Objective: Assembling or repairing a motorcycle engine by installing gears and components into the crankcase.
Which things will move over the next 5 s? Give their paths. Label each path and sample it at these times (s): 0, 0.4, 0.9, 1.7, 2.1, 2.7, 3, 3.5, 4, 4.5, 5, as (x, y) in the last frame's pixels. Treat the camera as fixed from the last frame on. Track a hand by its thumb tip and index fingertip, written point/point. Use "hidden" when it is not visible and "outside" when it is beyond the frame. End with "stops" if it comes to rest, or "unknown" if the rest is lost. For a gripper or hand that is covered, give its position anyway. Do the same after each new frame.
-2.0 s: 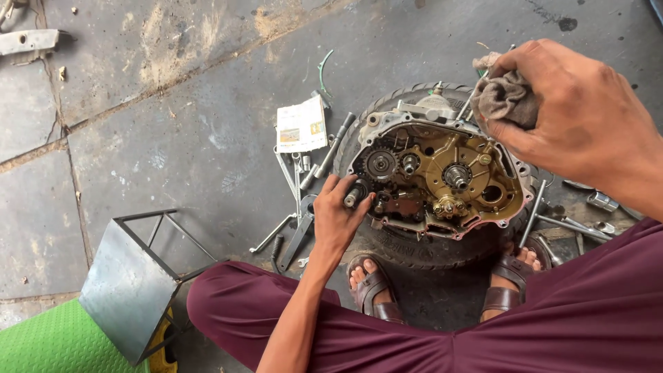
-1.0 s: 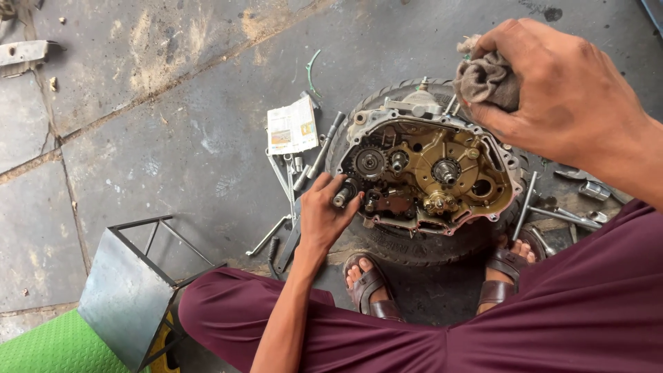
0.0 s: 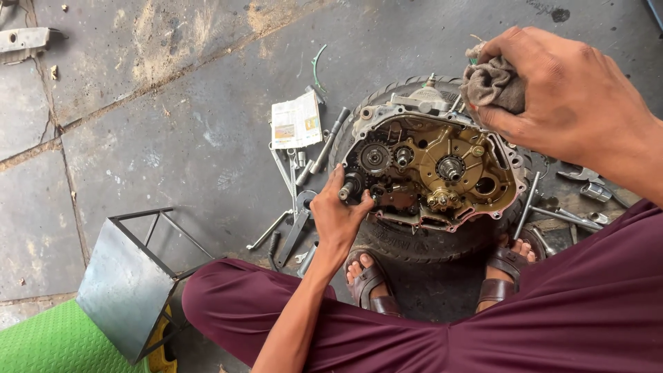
grey-brown cloth rag: (493, 84) (487, 86) (487, 99) (377, 167) (284, 146) (350, 139) stops
open engine crankcase: (432, 166) (432, 166) (432, 166) (432, 166) (415, 164) (420, 161) stops
left hand: (367, 192)/(338, 165) (364, 192)/(333, 164) (363, 193)/(335, 165) (374, 181)/(363, 135) (272, 143)/(268, 126) (355, 149)/(343, 128) stops
right hand: (479, 108)/(486, 56) (475, 110)/(483, 56) (486, 124)/(496, 89) (386, 195)/(377, 150) (393, 218)/(392, 192) (396, 210)/(408, 182) (397, 209)/(410, 183) (396, 211)/(409, 182) (398, 212)/(411, 183) (398, 214)/(412, 187) (399, 213)/(415, 189)

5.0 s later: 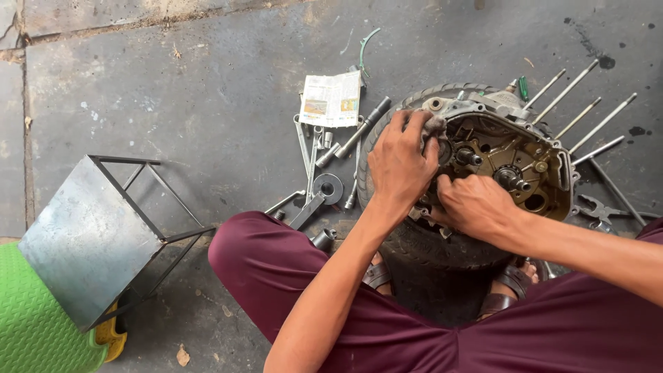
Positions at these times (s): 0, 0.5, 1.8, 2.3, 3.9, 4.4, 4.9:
grey-brown cloth rag: (431, 127) (435, 129) (388, 141) (378, 146) (405, 137) (411, 140) (421, 139)
open engine crankcase: (481, 166) (484, 169) (446, 166) (435, 169) (470, 168) (475, 167) (478, 167)
left hand: (433, 138)/(428, 112) (436, 143)/(429, 116) (388, 134)/(385, 119) (382, 145)/(377, 126) (406, 140)/(403, 117) (411, 140)/(409, 117) (422, 144)/(420, 118)
right hand: (434, 213)/(459, 192) (436, 209)/(458, 188) (402, 181)/(405, 182) (393, 183)/(388, 178) unknown

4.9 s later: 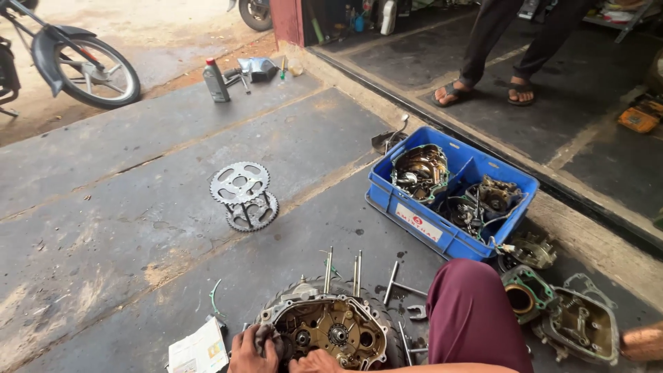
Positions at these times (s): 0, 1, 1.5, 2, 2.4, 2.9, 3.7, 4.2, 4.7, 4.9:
grey-brown cloth rag: (265, 338) (256, 319) stops
open engine crankcase: (323, 332) (307, 320) stops
left hand: (268, 340)/(256, 323) (260, 323)/(248, 312) stops
right hand: (299, 371)/(307, 370) outside/(304, 357) outside/(305, 358) outside/(305, 355) outside/(304, 353) outside/(303, 355) outside/(295, 359) outside/(298, 359) outside/(301, 365) outside/(298, 361)

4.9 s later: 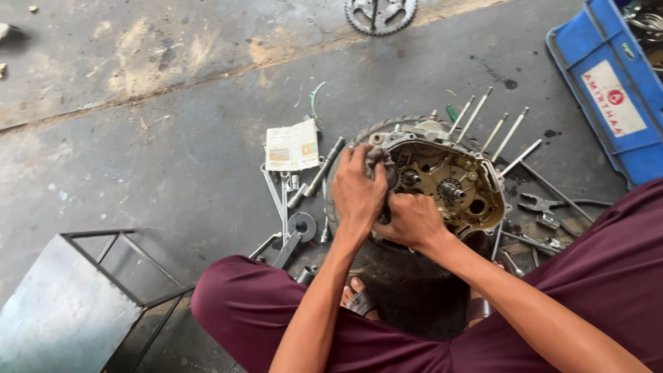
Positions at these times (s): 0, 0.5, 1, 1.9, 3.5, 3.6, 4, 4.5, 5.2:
grey-brown cloth rag: (378, 161) (376, 163) (373, 159) (372, 159) (489, 169) (491, 173) (607, 257) outside (607, 337)
open engine crankcase: (430, 184) (431, 187) (432, 186) (431, 181) (416, 191) stops
left hand: (379, 163)/(371, 148) (377, 163)/(368, 148) (376, 160)/(365, 145) (376, 161)/(365, 144) (393, 174)/(370, 136) (389, 175)/(367, 139) (411, 277)/(392, 243) outside/(466, 346) (395, 245)/(402, 223)
right hand: (373, 222)/(397, 210) (373, 221)/(399, 212) (372, 222)/(399, 212) (368, 223)/(404, 212) (482, 162)/(477, 156) (487, 170)/(485, 162) unknown

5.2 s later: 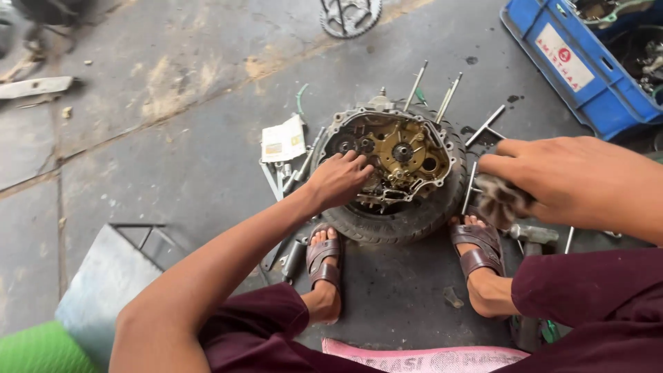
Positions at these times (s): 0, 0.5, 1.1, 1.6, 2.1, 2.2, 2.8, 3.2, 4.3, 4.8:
grey-brown cloth rag: (499, 199) (472, 183) (477, 187) (436, 121) (437, 125) (438, 125) (435, 127) stops
left hand: (361, 188)/(364, 168) (371, 192)/(371, 170) (370, 186)/(370, 166) (377, 192)/(368, 170) (376, 185)/(369, 170) (376, 186)/(370, 170) (378, 188)/(369, 174) (380, 177)/(366, 181) (380, 170)/(367, 175) (372, 177)/(365, 175)
right hand: (526, 205)/(488, 174) (475, 190)/(470, 169) (489, 199)/(475, 170) (418, 133)/(441, 120) (419, 127)/(448, 120) (420, 126)/(447, 120) (417, 126)/(445, 121) stops

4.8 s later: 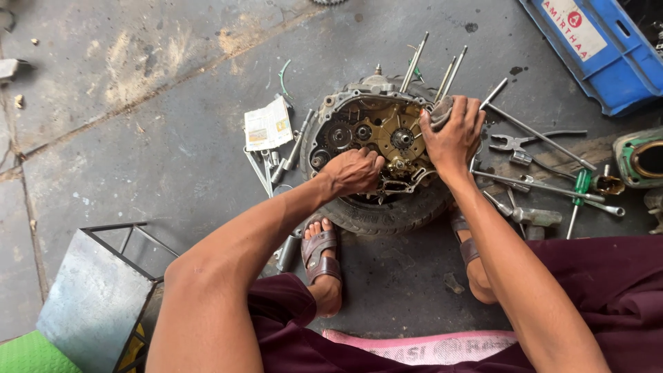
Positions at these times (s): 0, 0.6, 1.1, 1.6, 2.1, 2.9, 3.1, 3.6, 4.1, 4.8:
grey-brown cloth rag: (441, 112) (441, 112) (440, 111) (441, 113) (441, 112) (439, 109) (437, 110) (452, 106) (385, 86) (311, 125)
left hand: (373, 168)/(366, 166) (377, 170)/(369, 168) (374, 174)/(371, 164) (374, 177)/(369, 164) (380, 178)/(371, 161) (377, 181)/(372, 167) (373, 172)/(366, 166) (396, 166)/(389, 145) (389, 90)/(386, 62) (329, 127)/(312, 119)
right hand: (422, 112)/(450, 105) (426, 112)/(451, 106) (423, 112)/(447, 106) (424, 114)/(447, 108) (425, 113)/(447, 106) (423, 112)/(443, 105) (422, 111)/(443, 105) (445, 101)/(454, 104) (404, 100)/(390, 88) (500, 64)/(500, 62)

